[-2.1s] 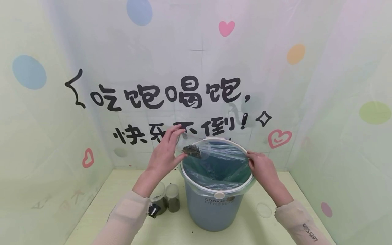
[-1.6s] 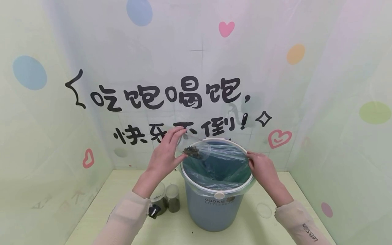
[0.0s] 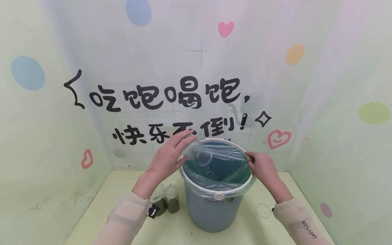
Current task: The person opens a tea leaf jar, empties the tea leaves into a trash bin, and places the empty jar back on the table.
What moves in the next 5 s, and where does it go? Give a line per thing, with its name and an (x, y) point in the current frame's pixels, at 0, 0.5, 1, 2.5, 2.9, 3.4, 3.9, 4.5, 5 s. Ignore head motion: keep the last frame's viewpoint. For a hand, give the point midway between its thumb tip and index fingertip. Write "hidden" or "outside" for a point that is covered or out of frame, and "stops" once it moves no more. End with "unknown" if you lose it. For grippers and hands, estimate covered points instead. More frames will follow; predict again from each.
clear plastic tea jar: (196, 151) (195, 155) (198, 148) (185, 145) (179, 144) (169, 144) (151, 150) (133, 159) (127, 168)
left hand: (186, 147) (187, 150) (186, 147) (174, 143) (168, 147) (160, 149) (148, 153) (131, 161) (124, 170)

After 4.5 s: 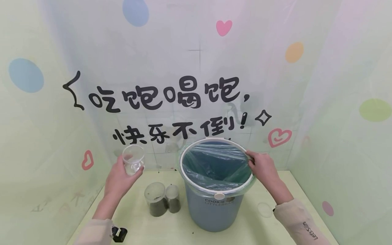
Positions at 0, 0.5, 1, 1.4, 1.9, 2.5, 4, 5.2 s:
clear plastic tea jar: (133, 159) (128, 169) (124, 177) (125, 182) (126, 190) (130, 197) stops
left hand: (131, 162) (124, 171) (120, 181) (120, 187) (121, 193) (124, 201) (122, 189) (140, 187)

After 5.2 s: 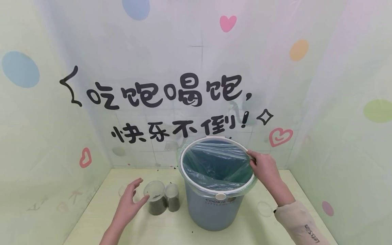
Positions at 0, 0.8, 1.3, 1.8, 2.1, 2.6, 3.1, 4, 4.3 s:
wide clear plastic tea jar: (156, 199) (156, 199) (156, 199) (156, 198) (156, 199) (155, 199) (153, 201) (149, 199) (149, 196)
clear round jar lid: (154, 190) (154, 190) (154, 190) (154, 190) (154, 190) (153, 191) (152, 193) (147, 190) (147, 187)
left hand: (140, 186) (143, 196) (143, 199) (145, 200) (146, 199) (148, 198) (146, 202) (141, 198) (141, 196)

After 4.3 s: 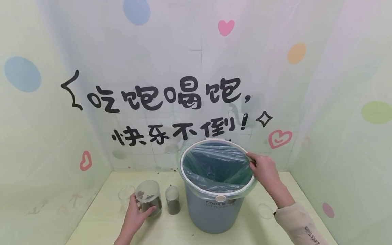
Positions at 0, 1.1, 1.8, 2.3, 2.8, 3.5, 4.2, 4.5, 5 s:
wide clear plastic tea jar: (149, 199) (150, 190) (148, 183) (149, 179) (152, 174) (168, 149) (184, 152) (182, 152) (180, 153)
clear round jar lid: (147, 190) (149, 181) (148, 173) (149, 168) (155, 164) (174, 141) (194, 148) (192, 149) (190, 150)
left hand: (141, 198) (143, 189) (142, 183) (143, 179) (145, 174) (161, 151) (179, 153) (177, 153) (174, 154)
right hand: (243, 158) (243, 159) (243, 159) (243, 159) (243, 158) (219, 145) (186, 139) (183, 141) (178, 143)

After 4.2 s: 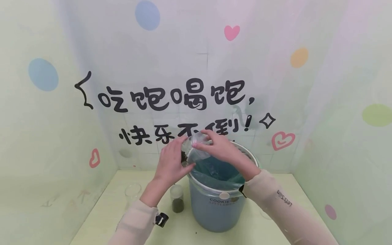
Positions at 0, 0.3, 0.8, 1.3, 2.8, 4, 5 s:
wide clear plastic tea jar: (190, 150) (188, 150) (186, 151) (186, 152) (184, 154) (183, 158) (183, 159)
clear round jar lid: (200, 146) (198, 147) (196, 148) (196, 148) (195, 151) (194, 156) (195, 157)
left hand: (185, 151) (183, 151) (180, 152) (179, 152) (178, 155) (176, 158) (176, 160)
right hand: (192, 138) (189, 139) (184, 141) (187, 138) (183, 145) (183, 151) (184, 152)

